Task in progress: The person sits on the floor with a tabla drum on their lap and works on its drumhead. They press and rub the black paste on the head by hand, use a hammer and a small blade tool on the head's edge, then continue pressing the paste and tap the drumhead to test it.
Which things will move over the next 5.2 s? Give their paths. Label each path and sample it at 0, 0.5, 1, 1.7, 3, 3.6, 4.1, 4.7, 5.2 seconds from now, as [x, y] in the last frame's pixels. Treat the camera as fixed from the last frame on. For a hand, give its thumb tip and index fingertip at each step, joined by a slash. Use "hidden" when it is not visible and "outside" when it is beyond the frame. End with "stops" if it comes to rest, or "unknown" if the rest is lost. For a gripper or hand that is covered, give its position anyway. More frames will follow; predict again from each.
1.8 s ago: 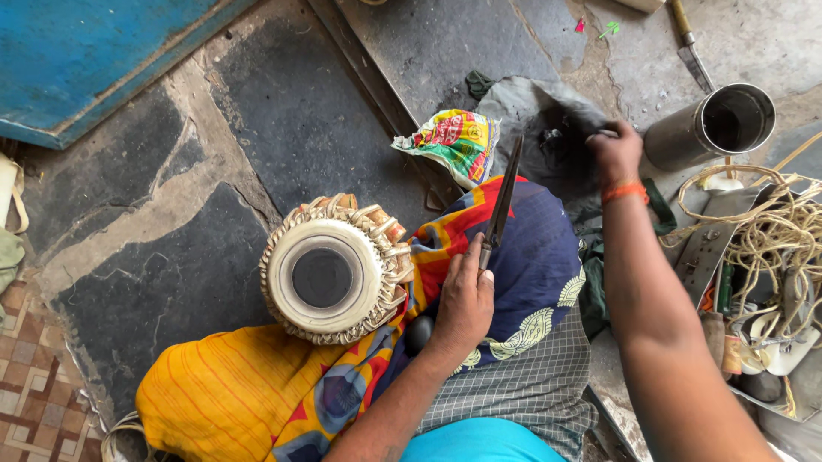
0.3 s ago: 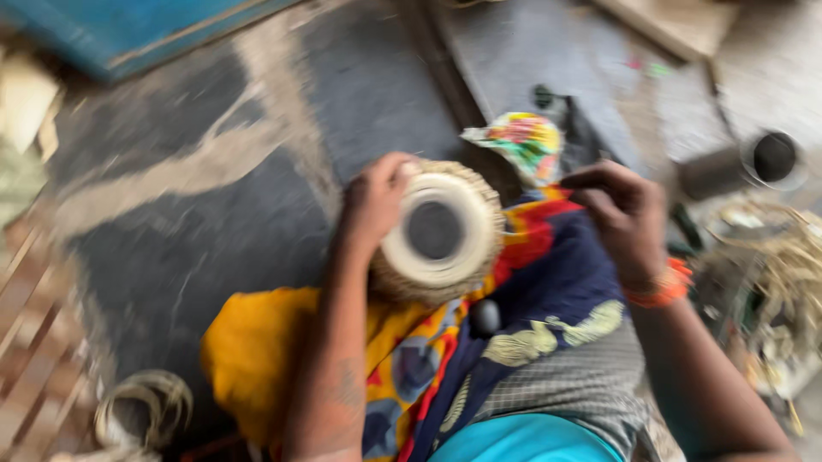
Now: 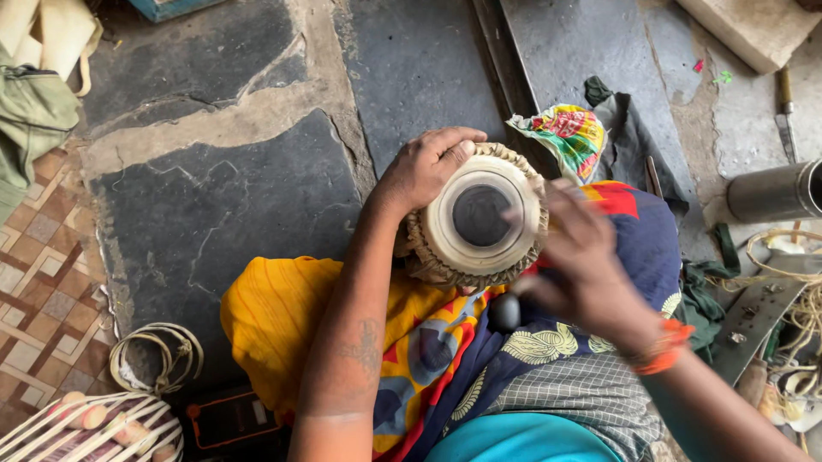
left hand: [469, 146]/[479, 133] [464, 146]/[475, 139] [455, 146]/[466, 137] [459, 143]/[468, 130] [458, 143]/[466, 139] [451, 139]/[453, 125] [449, 139]/[457, 134] [459, 142]/[466, 131] [460, 147]/[468, 144]
right hand: [516, 279]/[517, 210] [485, 270]/[483, 209] [472, 280]/[470, 219] [479, 259]/[474, 205] [485, 259]/[483, 202] [481, 259]/[471, 202] [491, 245]/[485, 191] [487, 277]/[476, 213] [478, 272]/[464, 221]

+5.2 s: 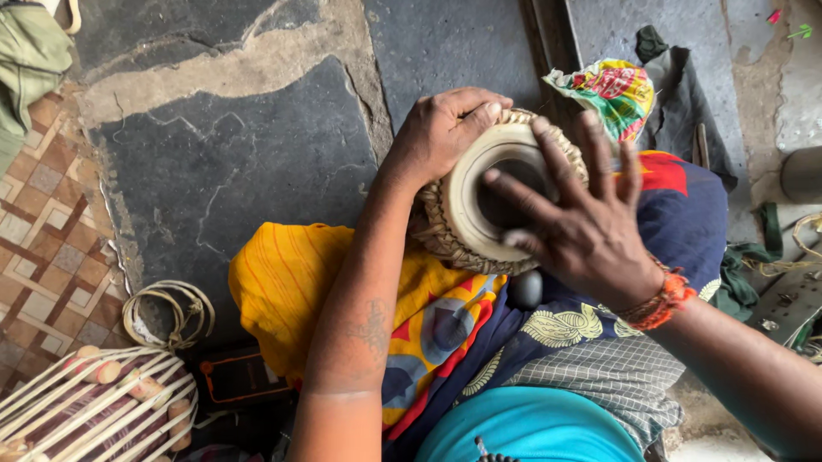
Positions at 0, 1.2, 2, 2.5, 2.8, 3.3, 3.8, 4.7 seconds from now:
small tabla drum with black-centred head: [503, 193] [508, 189] [508, 189] [478, 177] [482, 187] [482, 187] [501, 183] [493, 182]
left hand: [497, 106]/[505, 101] [492, 102]/[501, 97] [491, 103]/[499, 105] [457, 101]/[442, 108] [479, 109]/[489, 99] [470, 104]/[479, 96] [484, 101]/[499, 87] [455, 105]/[447, 99]
right hand: [509, 250]/[498, 192] [499, 263]/[504, 192] [504, 260]/[511, 190] [496, 230]/[512, 165] [502, 235]/[491, 182] [476, 250]/[485, 184] [517, 244]/[521, 177] [521, 213]/[536, 149]

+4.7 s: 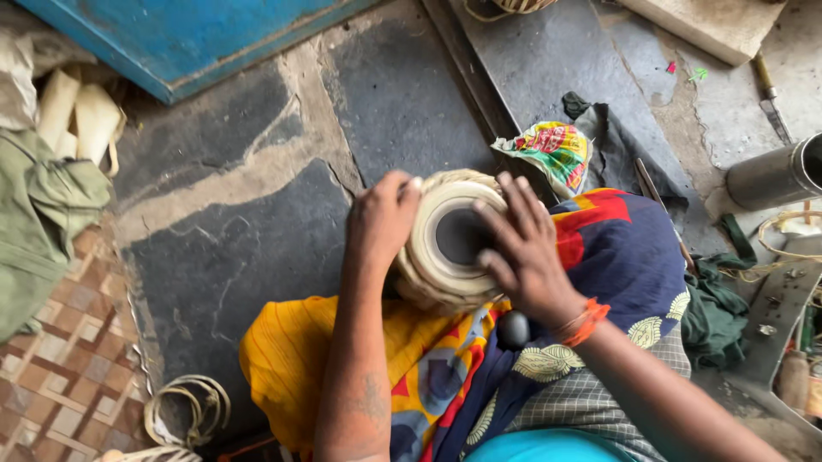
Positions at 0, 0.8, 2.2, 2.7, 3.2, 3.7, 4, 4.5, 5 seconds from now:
left hand: [414, 182]/[408, 178] [435, 175]/[440, 164] [436, 175]/[445, 170] [433, 178]/[442, 174] [423, 177]/[428, 169] [432, 175]/[438, 172] [433, 178]/[439, 175] [400, 195]/[397, 202] [397, 206]/[397, 196]
right hand: [480, 259]/[479, 205] [466, 297]/[460, 239] [479, 294]/[464, 239] [473, 308]/[466, 245] [468, 296]/[463, 238] [467, 294]/[462, 238] [461, 299]/[456, 242] [463, 285]/[466, 228] [462, 262]/[441, 216]

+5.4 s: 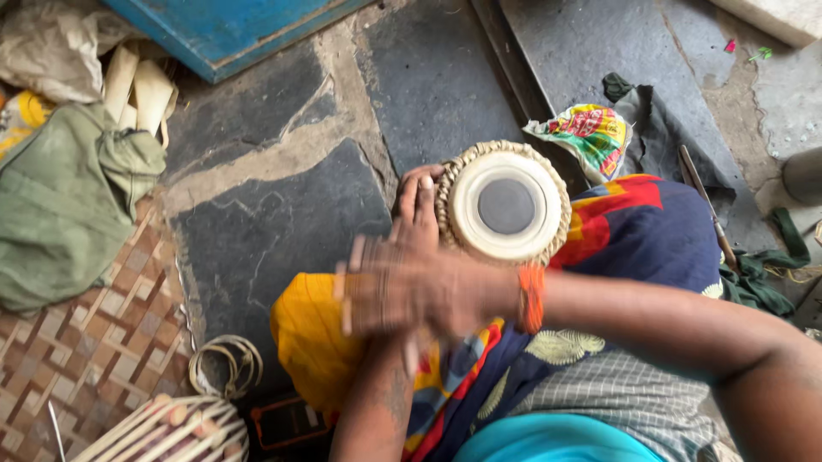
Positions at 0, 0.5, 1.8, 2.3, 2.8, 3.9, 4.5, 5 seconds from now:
small tabla drum with black-centred head: [503, 205] [502, 214] [464, 218] [483, 216] [473, 215] [462, 207] [479, 214] [457, 200]
dark green rag: [755, 285] [755, 285] [755, 285] [755, 285] [755, 285] [755, 285] [733, 318] [742, 306]
left hand: [424, 184]/[436, 179] [427, 167]/[440, 165] [402, 209]/[397, 212] [488, 197]/[435, 155] [532, 210]/[521, 145] [497, 192]/[483, 135] [522, 185]/[496, 115] [550, 243]/[550, 175]
right hand: [422, 317]/[377, 292] [504, 158]/[493, 100] unknown

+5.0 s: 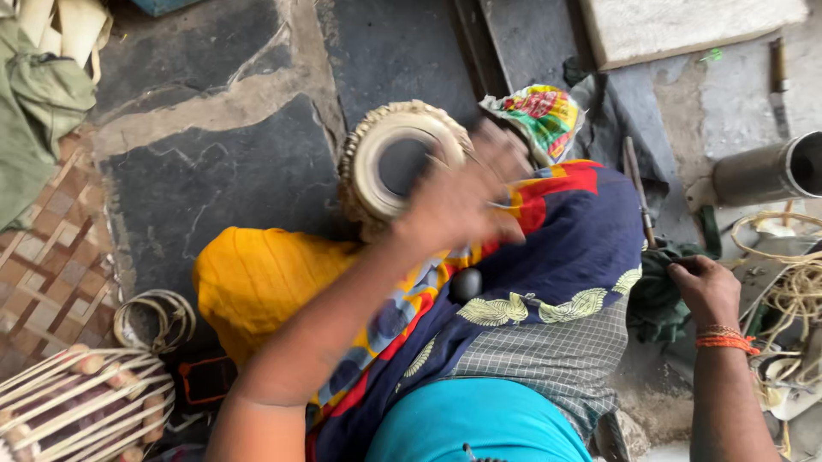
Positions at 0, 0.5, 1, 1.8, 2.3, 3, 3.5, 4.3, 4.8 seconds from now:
small tabla drum with black-centred head: [406, 169] [419, 186] [411, 173] [415, 178] [406, 188] [419, 190] [406, 176] [414, 184] [407, 173]
dark green rag: [659, 295] [652, 288] [651, 296] [654, 292] [652, 282] [650, 289] [652, 271] stops
left hand: [493, 221]/[499, 154] [449, 164]/[451, 109] [488, 191]/[477, 108] [465, 176]/[447, 123] [457, 216]/[469, 171] [465, 156]/[439, 88] [491, 189]/[472, 109] [460, 168]/[460, 105] [410, 114]/[398, 106]
right hand: [661, 261]/[672, 256] [617, 273]/[626, 278] [609, 283]/[611, 273] [641, 264]/[662, 240] [609, 276]/[619, 275] [604, 284]/[615, 280] [604, 303]/[610, 285] [607, 290]/[619, 285] [596, 268]/[606, 237]

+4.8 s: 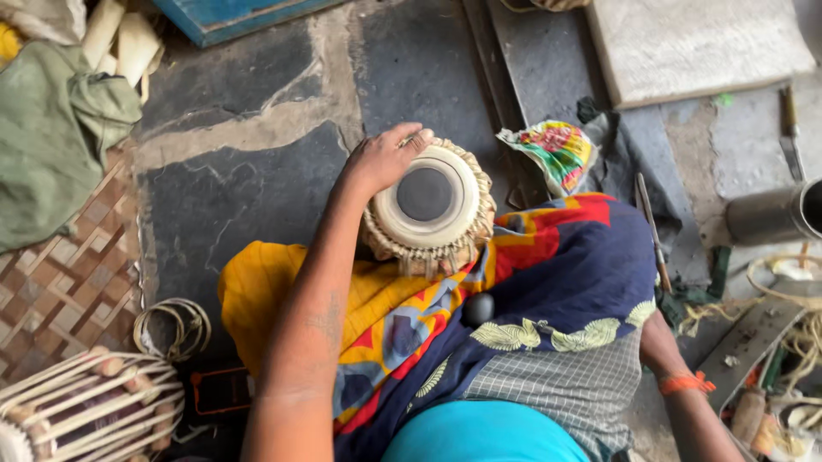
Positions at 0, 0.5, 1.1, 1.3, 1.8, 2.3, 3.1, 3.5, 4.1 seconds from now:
dark green rag: [673, 308] [669, 310] [664, 331] stops
left hand: [433, 145]/[421, 137] [398, 147]/[388, 165] [468, 126]/[427, 65] [519, 197]/[515, 123] [516, 208]/[540, 134] [473, 169]/[479, 103] [495, 199]/[497, 132] [471, 190]/[481, 135] [477, 204]/[478, 154]
right hand: [611, 302]/[621, 272] [639, 307]/[655, 312] [496, 293]/[539, 213] [450, 274]/[503, 189] [440, 271]/[473, 192] [451, 267]/[484, 190] [469, 291]/[480, 261] [478, 324]/[483, 291] [621, 273]/[636, 285]

